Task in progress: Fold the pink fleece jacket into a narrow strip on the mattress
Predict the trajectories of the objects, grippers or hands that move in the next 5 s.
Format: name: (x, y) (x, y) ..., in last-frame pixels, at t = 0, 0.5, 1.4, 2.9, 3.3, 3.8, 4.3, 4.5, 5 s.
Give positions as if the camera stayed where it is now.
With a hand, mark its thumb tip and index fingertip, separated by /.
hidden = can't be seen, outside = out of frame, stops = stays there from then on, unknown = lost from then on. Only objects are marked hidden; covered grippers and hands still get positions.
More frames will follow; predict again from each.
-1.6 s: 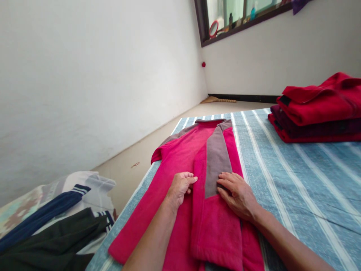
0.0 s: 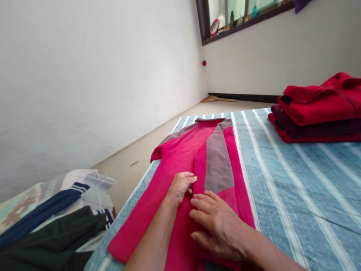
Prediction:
left hand: (200, 177)/(195, 180) (201, 175)/(195, 179) (200, 165)/(194, 169) (196, 158)/(196, 160) (196, 157)/(195, 159) (197, 160)/(194, 163) (198, 160)/(195, 163) (198, 159)/(195, 163) (196, 156)/(195, 156)
right hand: (193, 233)/(193, 223) (191, 243)/(193, 233) (191, 243)/(193, 232) stops

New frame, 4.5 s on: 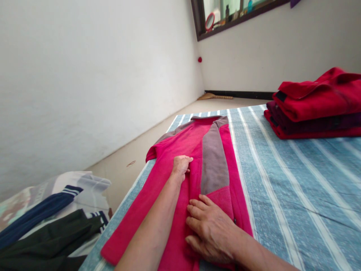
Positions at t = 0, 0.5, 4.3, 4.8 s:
left hand: (194, 159)/(191, 162) (191, 155)/(191, 156) (192, 151)/(190, 152) (192, 151)/(190, 152)

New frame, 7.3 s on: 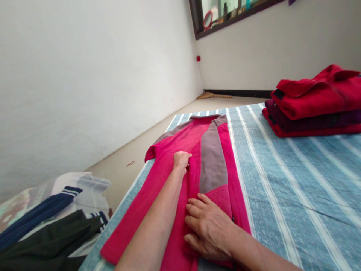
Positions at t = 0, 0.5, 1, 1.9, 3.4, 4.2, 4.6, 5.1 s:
right hand: (186, 241)/(189, 232) (185, 240)/(189, 232) (186, 239)/(189, 232) (186, 241)/(190, 232) (185, 241)/(190, 231) (185, 242)/(189, 231) (186, 240)/(189, 231) (195, 211)/(196, 219)

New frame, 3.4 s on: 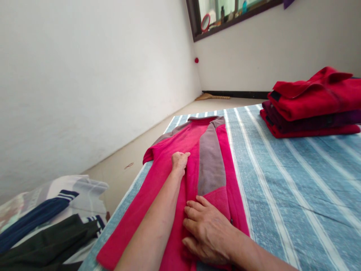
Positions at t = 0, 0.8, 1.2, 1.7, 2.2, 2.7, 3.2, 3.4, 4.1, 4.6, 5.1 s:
pink and grey fleece jacket: (184, 186) (184, 186) (188, 188) (189, 191) (186, 190) (185, 191) (183, 192) (182, 190) (178, 196) (180, 191) (178, 194)
left hand: (188, 151)/(187, 152) (193, 150)/(192, 152) (195, 153)/(193, 151) (200, 162)/(199, 158) (217, 189)/(211, 173) (221, 201)/(212, 180) outside/(228, 217) outside/(228, 216) outside/(229, 217) (263, 253)/(251, 208) (253, 245)/(247, 213)
right hand: (184, 245)/(188, 235) (183, 246)/(187, 235) (185, 244)/(188, 234) (193, 214)/(194, 223) (214, 184)/(212, 188) (213, 184)/(210, 184) (214, 183)/(211, 188) (214, 183)/(211, 188) outside outside outside

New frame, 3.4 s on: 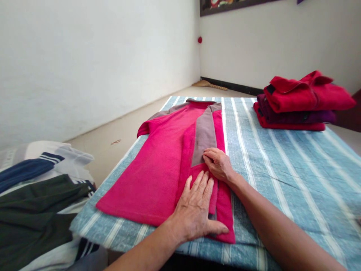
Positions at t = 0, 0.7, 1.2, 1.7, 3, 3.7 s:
left hand: (228, 234)/(214, 180) (220, 220)/(214, 181) (236, 204)/(232, 176) (230, 198)/(229, 178) (226, 230)/(220, 186) (225, 230)/(219, 187)
right hand: (205, 156)/(202, 160) (230, 217)/(221, 211) (235, 259)/(223, 252) (239, 235)/(229, 227) (223, 212)/(227, 206) (232, 216)/(235, 221)

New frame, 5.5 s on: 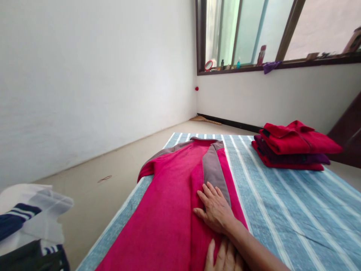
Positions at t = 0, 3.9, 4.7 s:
pink and grey fleece jacket: (180, 207) (203, 205) (210, 212)
left hand: (238, 265)/(247, 246) outside outside
right hand: (194, 209)/(196, 192) (213, 147)/(216, 146) (222, 157)/(223, 157)

